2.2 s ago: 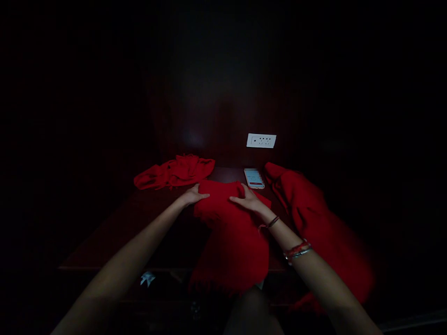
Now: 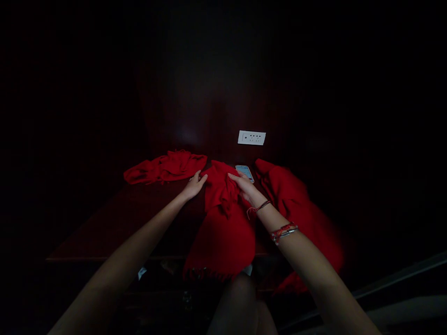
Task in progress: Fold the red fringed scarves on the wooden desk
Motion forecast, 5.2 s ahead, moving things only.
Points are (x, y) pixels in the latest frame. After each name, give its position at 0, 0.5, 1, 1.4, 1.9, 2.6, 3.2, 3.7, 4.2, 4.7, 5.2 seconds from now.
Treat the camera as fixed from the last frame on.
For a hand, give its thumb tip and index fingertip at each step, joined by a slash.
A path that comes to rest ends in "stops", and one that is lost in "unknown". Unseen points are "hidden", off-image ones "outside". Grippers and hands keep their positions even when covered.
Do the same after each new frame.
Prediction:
red fringed scarf: (223, 210) (232, 203) (239, 205) (230, 197) (228, 195) (227, 206) (225, 206) (226, 208) (226, 205) stops
left hand: (206, 175)/(201, 170) (199, 186)/(196, 173) (223, 196)/(222, 187) unknown
right hand: (229, 174)/(229, 169) (265, 154)/(267, 149) (297, 159)/(302, 145) (317, 148)/(313, 133) (330, 147)/(309, 139) (237, 183)/(240, 181) (229, 184)/(230, 183) (235, 180)/(237, 179) (233, 183)/(233, 180) (238, 183)/(239, 183) (242, 186)/(243, 183)

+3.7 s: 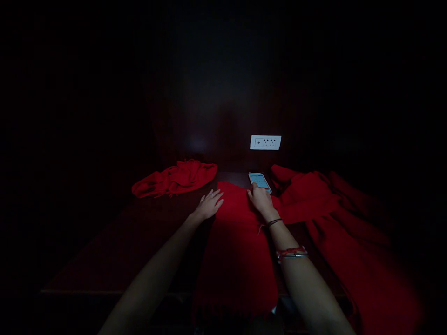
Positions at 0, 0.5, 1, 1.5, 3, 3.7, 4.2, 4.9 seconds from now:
red fringed scarf: (240, 223) (241, 220) (241, 218) (243, 220) (241, 224) (249, 228) (244, 228) (245, 219)
left hand: (222, 200)/(223, 193) (223, 193)/(222, 187) (227, 197)/(227, 189) (230, 207)/(229, 193) (217, 213)/(217, 215) unknown
right hand: (249, 191)/(252, 189) (247, 195)/(247, 191) (253, 194)/(254, 194) (258, 197)/(258, 193) (256, 230)/(253, 213) (269, 229)/(264, 221) (247, 222)/(246, 208) (256, 192)/(257, 193)

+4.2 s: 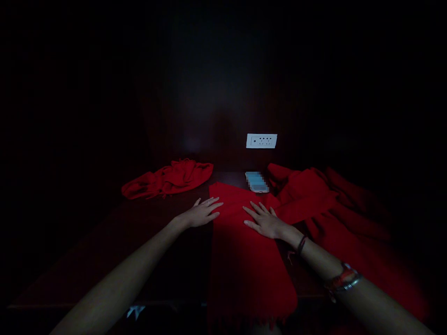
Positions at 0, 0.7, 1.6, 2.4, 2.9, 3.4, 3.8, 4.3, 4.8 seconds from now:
red fringed scarf: (241, 228) (242, 218) (246, 215) (238, 230) stops
left hand: (218, 212)/(223, 205) (221, 193)/(221, 183) (229, 189)/(231, 183) (226, 209)/(229, 197) (229, 218)/(227, 200) (229, 220)/(224, 199) unknown
right hand: (245, 222)/(244, 207) (253, 191)/(254, 192) (258, 197)/(259, 198) (247, 214)/(243, 199) (265, 218)/(267, 203) (243, 211)/(246, 200) unknown

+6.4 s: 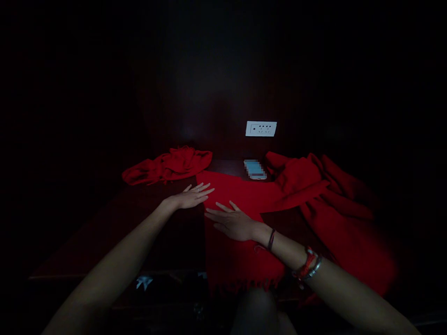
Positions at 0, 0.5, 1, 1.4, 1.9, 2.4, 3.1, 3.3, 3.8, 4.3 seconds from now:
red fringed scarf: (244, 205) (244, 205) (244, 205) (244, 205) (245, 209) (246, 206) (232, 212) (228, 209) (227, 207) (230, 205)
right hand: (214, 227)/(204, 214) (208, 219)/(200, 205) (223, 213)/(213, 198) (238, 212)/(231, 200) (311, 174)/(319, 155) (327, 143)/(318, 136) (254, 170)/(251, 165) (237, 188)/(239, 186) (241, 188)/(233, 182) (243, 183)/(241, 182)

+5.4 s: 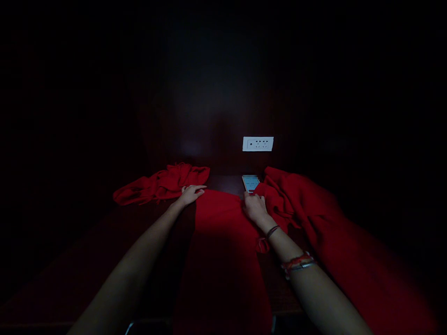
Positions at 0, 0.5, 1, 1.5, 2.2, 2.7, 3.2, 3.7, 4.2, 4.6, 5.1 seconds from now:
red fringed scarf: (226, 228) (227, 229) (222, 235) (224, 236) (224, 236) (224, 236) (227, 235) (227, 237) (230, 236) (227, 236) (297, 202)
left hand: (204, 191)/(206, 188) (212, 212)/(214, 201) (211, 214)/(213, 202) (214, 220)/(213, 204) (208, 212)/(209, 202) (207, 212)/(207, 202) (207, 215)/(204, 204) (207, 215)/(204, 204) (210, 216)/(205, 205) (212, 215)/(204, 202) (218, 188)/(216, 181)
right hand: (246, 202)/(245, 197) (242, 204)/(235, 203) (227, 214)/(227, 209) (217, 217)/(219, 204) (215, 216)/(219, 204) (214, 215)/(218, 204) (236, 205)/(241, 206) (230, 209)/(233, 203) (228, 202)/(231, 201) (225, 200)/(224, 198) (317, 142)/(314, 140)

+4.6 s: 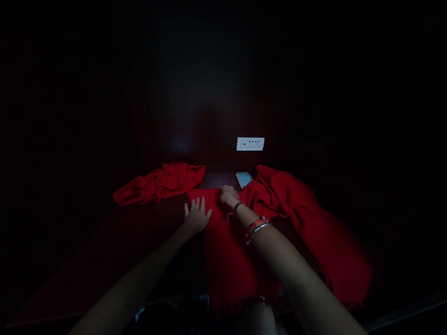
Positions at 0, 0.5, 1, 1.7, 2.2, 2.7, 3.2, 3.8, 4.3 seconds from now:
red fringed scarf: (226, 228) (285, 197) (286, 200) (218, 217) (233, 201) (229, 218) (227, 221) (230, 230) (233, 225)
left hand: (212, 210)/(204, 199) (217, 186)/(214, 179) (241, 180)/(240, 177) unknown
right hand: (223, 197)/(222, 194) (301, 146)/(299, 144) (312, 167)/(308, 162) (246, 202)/(244, 197) (258, 182)/(254, 175) unknown

